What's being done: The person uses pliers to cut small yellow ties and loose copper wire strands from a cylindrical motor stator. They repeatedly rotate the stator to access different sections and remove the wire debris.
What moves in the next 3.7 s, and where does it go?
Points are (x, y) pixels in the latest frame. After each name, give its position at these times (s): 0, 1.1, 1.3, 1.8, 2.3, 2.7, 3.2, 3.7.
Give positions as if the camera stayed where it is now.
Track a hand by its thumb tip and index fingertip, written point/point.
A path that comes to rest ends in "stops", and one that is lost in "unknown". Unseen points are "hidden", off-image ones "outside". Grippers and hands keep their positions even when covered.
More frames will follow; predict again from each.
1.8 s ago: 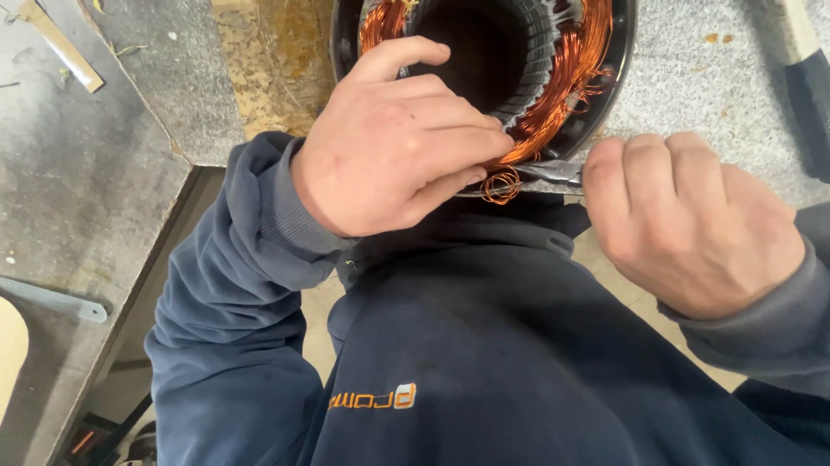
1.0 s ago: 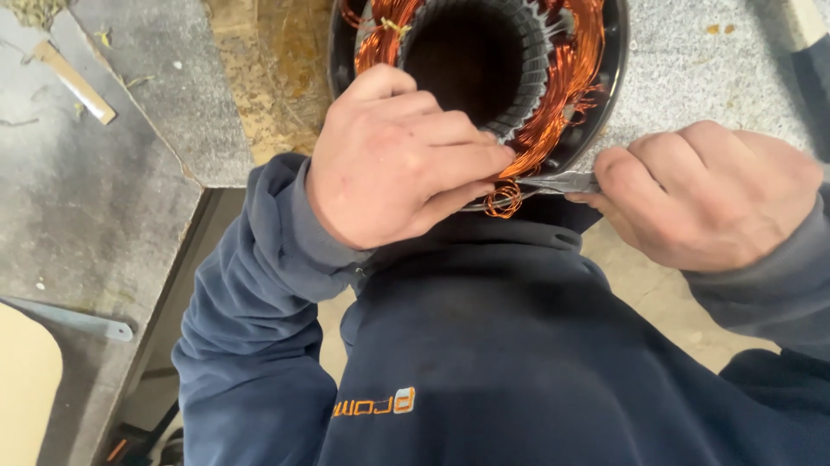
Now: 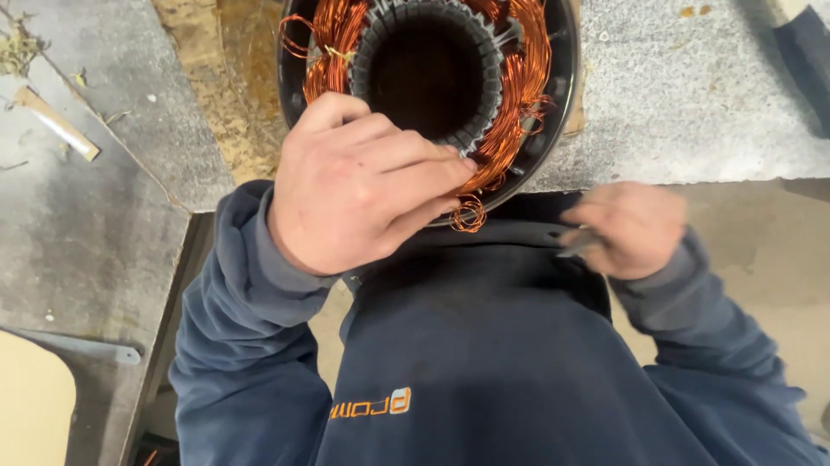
metal pliers: (580, 243) (544, 180) (546, 184) (552, 184) (562, 191) (540, 185) (541, 191) (550, 199)
right hand: (560, 225)/(572, 214) (590, 189)/(616, 168) (587, 195)/(618, 171) (593, 184)/(603, 161) (607, 188)/(601, 166) (608, 174)/(611, 168) (610, 173)/(619, 176) (620, 181)/(642, 184)

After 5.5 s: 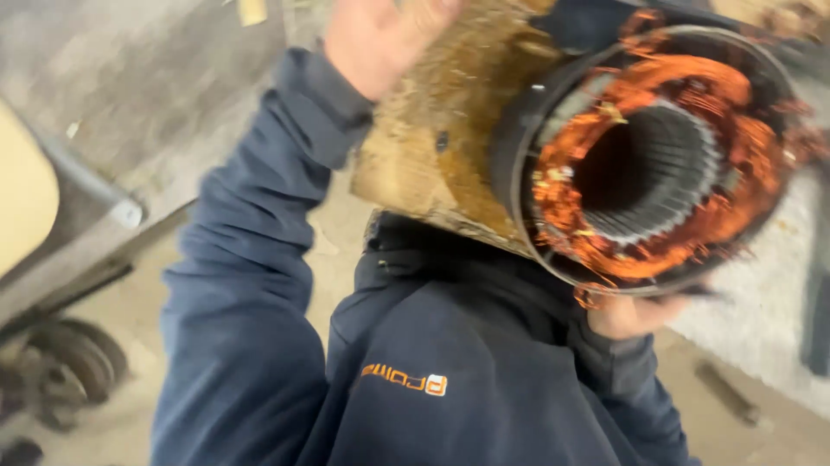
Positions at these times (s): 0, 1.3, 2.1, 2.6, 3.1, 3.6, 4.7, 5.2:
motor stator with copper windings: (648, 162) (590, 160) (597, 165) (599, 163) (581, 156) (579, 152) (609, 156) (609, 156)
metal pliers: (694, 291) (686, 272) (649, 279) (635, 284) (612, 279) (593, 271) (523, 312) (566, 303)
right hand: (619, 269)/(692, 260) (739, 284)/(731, 241) (717, 303)/(690, 255) (678, 328)/(660, 266) (611, 302)/(636, 286) (585, 283)/(610, 278) (515, 322)/(530, 297) (551, 319)/(554, 294)

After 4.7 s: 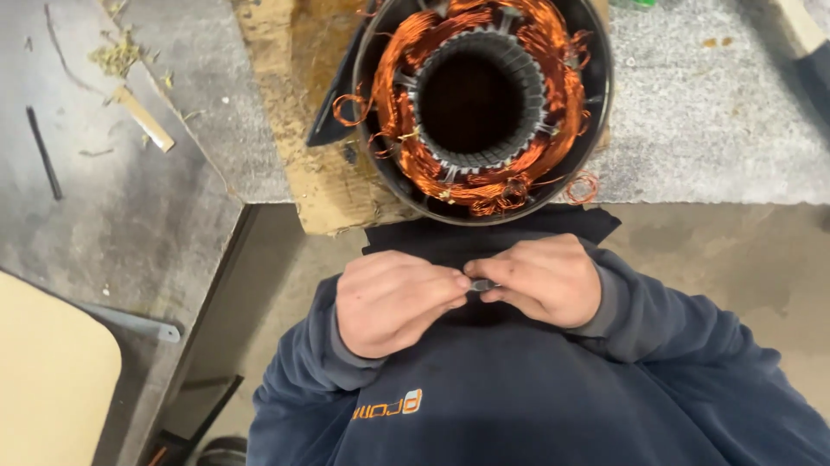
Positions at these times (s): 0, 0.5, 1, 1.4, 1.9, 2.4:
motor stator with copper windings: (480, 98) (480, 98) (480, 98) (465, 117) (476, 126) (472, 114)
metal pliers: (482, 285) (531, 253) (539, 293) (584, 196) (552, 197) (586, 189)
left hand: (463, 297)/(462, 277) (146, 137)/(141, 146) unknown
right hand: (482, 297)/(479, 269) (526, 275)/(516, 249) (546, 268)/(523, 258) (653, 184)/(600, 159) (605, 193)/(580, 153) (644, 188)/(606, 157)

